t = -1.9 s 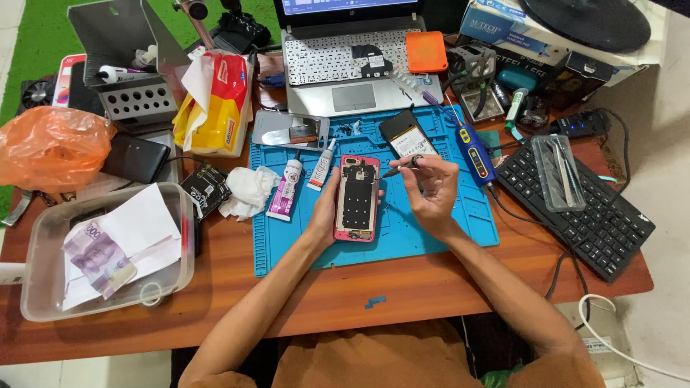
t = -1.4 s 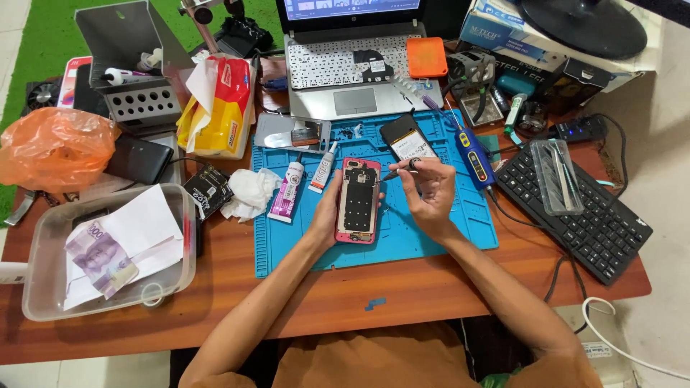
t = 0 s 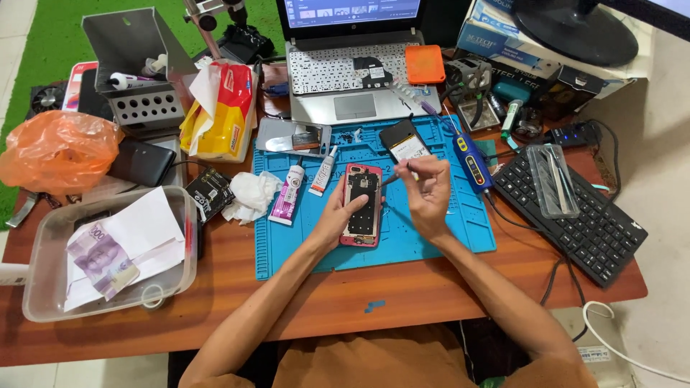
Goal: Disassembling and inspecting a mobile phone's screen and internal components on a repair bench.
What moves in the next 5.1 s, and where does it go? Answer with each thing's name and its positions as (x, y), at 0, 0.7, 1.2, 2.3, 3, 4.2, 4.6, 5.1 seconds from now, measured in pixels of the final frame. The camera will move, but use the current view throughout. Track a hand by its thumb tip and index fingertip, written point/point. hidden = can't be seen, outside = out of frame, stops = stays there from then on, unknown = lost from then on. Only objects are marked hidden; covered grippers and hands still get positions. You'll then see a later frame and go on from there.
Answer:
opened pink phone: (361, 206) (362, 205) (368, 213) (365, 213) (363, 212) (364, 217) stops
left hand: (369, 198)/(359, 171) (365, 194)/(357, 170) (376, 200)/(367, 177) (369, 193)/(363, 181) (364, 193)/(354, 171) (377, 200)/(380, 196) (372, 194)/(383, 195) (374, 204)/(377, 171)
right hand: (400, 169)/(413, 164) (401, 170)/(413, 161) (399, 174)/(413, 168) (395, 178)/(411, 174) (399, 176)/(406, 167) (413, 162)/(430, 144) (404, 167)/(415, 145) (419, 162)/(434, 148)

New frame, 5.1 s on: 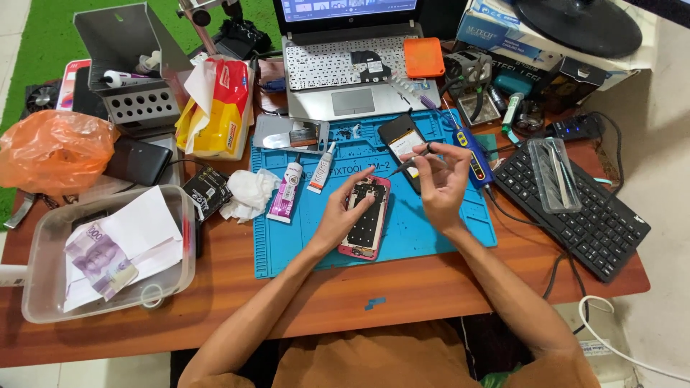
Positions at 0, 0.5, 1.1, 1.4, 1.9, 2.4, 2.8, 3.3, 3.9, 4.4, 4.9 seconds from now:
precision screwdriver: (406, 164) (400, 169) (399, 174) (399, 173) (398, 172) (398, 172) (396, 175) (392, 174) (393, 175) (395, 170) (401, 166)
left hand: (373, 201)/(376, 167) (371, 195)/(363, 157) (367, 195)/(357, 158) (367, 194)/(357, 158) (366, 192)/(359, 158) (370, 195)/(371, 175) (370, 194)/(373, 176) (371, 195)/(375, 184) stops
right hand: (418, 158)/(434, 144) (406, 165)/(417, 151) (400, 170)/(416, 167) (400, 167)/(413, 166) (400, 166)/(416, 161) (401, 167)/(414, 161) (402, 171)/(410, 164) (397, 171)/(405, 159) (393, 172)/(405, 160) (402, 165)/(411, 153) (414, 157)/(429, 143)

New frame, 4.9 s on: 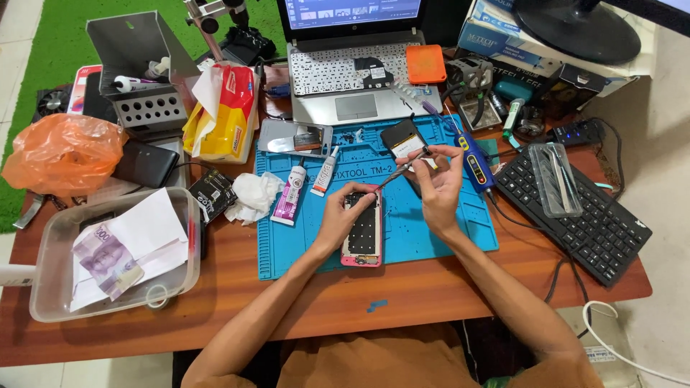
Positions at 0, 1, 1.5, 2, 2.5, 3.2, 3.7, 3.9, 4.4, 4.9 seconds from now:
precision screwdriver: (403, 169) (398, 178) (395, 181) (393, 182) (394, 184) (395, 180) stops
left hand: (374, 199)/(377, 192) (372, 208)/(365, 171) (372, 205)/(365, 168) (372, 205)/(366, 168) (371, 205)/(365, 166) (372, 204)/(367, 165) (371, 204)/(367, 165) (372, 204)/(367, 165) (373, 203)/(368, 165) (375, 207)/(369, 171)
right hand: (416, 160)/(431, 147) (406, 172)/(420, 163) (400, 178)/(413, 168) (399, 178)/(411, 170) (398, 179)/(415, 175) (406, 174)/(413, 170) (398, 179)/(410, 173) (394, 181)/(409, 174) (390, 183)/(405, 172) (390, 181)/(404, 166)

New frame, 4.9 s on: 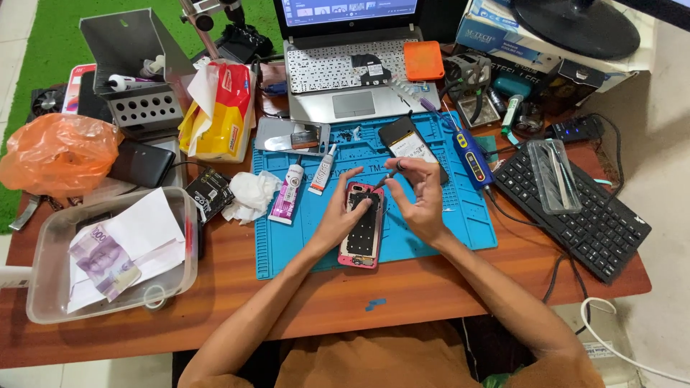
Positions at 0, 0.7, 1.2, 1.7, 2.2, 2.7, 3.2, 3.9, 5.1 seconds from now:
precision screwdriver: (387, 178) (401, 168) (398, 169) (404, 168) (395, 179) stops
left hand: (373, 205)/(366, 169) (377, 198)/(378, 196) (380, 201)/(380, 192) (375, 210)/(362, 186) stops
right hand: (387, 179)/(401, 163) (409, 162)/(425, 144) (403, 162)/(421, 143) (408, 166)/(430, 156) (396, 182)/(412, 169) (395, 181)/(410, 168) (385, 184)/(405, 176) (394, 180)/(410, 176) (393, 180)/(405, 176)

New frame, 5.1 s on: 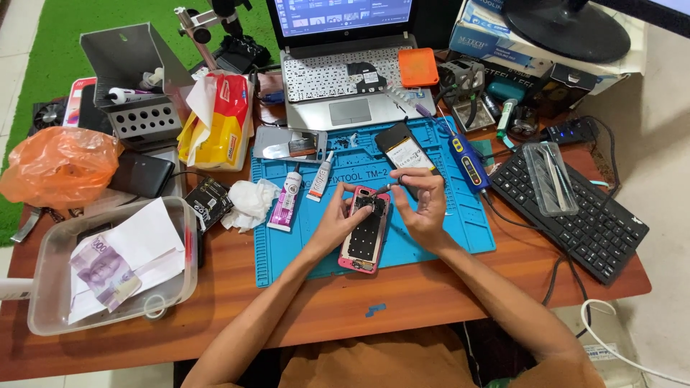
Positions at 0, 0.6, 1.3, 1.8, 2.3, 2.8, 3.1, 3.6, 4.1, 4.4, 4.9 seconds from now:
precision screwdriver: (388, 188) (388, 187) (387, 187) (387, 186) (394, 181) (395, 176) (396, 175) (400, 177) (394, 179) (393, 180) (399, 177)
left hand: (372, 212)/(362, 194) (372, 212)/(362, 194) (371, 211)/(362, 192) (370, 210)/(361, 188) (369, 205)/(365, 183) (368, 204)/(368, 187) (368, 204)/(366, 186) (370, 200)/(372, 202) (376, 206)/(376, 207) (377, 206)/(377, 205) (375, 218)/(370, 198)
right hand: (390, 186)/(401, 182) (389, 186)/(403, 180) (391, 186)/(401, 179) (389, 185)/(402, 176) (404, 179)/(418, 169) (402, 172)/(415, 161) (406, 171)/(418, 160) (410, 164)/(424, 152) (400, 169)/(413, 153) (398, 170)/(413, 154) (407, 174)/(423, 168)

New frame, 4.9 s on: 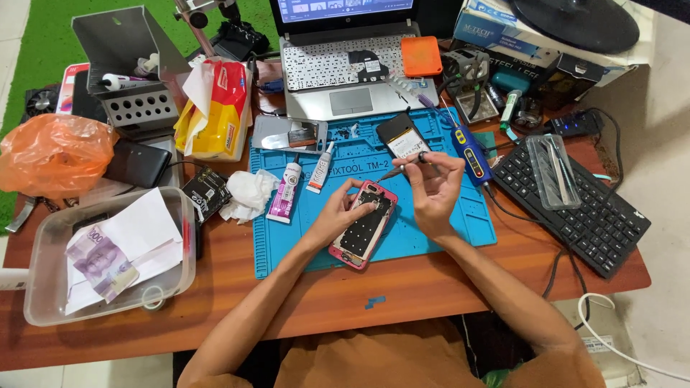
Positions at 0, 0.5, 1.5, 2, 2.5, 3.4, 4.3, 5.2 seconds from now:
right hand: (409, 165)/(426, 159) (402, 172)/(418, 165) (395, 175)/(413, 177) (400, 172)/(415, 171) (393, 177)/(412, 174) (401, 174)/(414, 172) (405, 172)/(413, 171) (395, 176)/(408, 170)

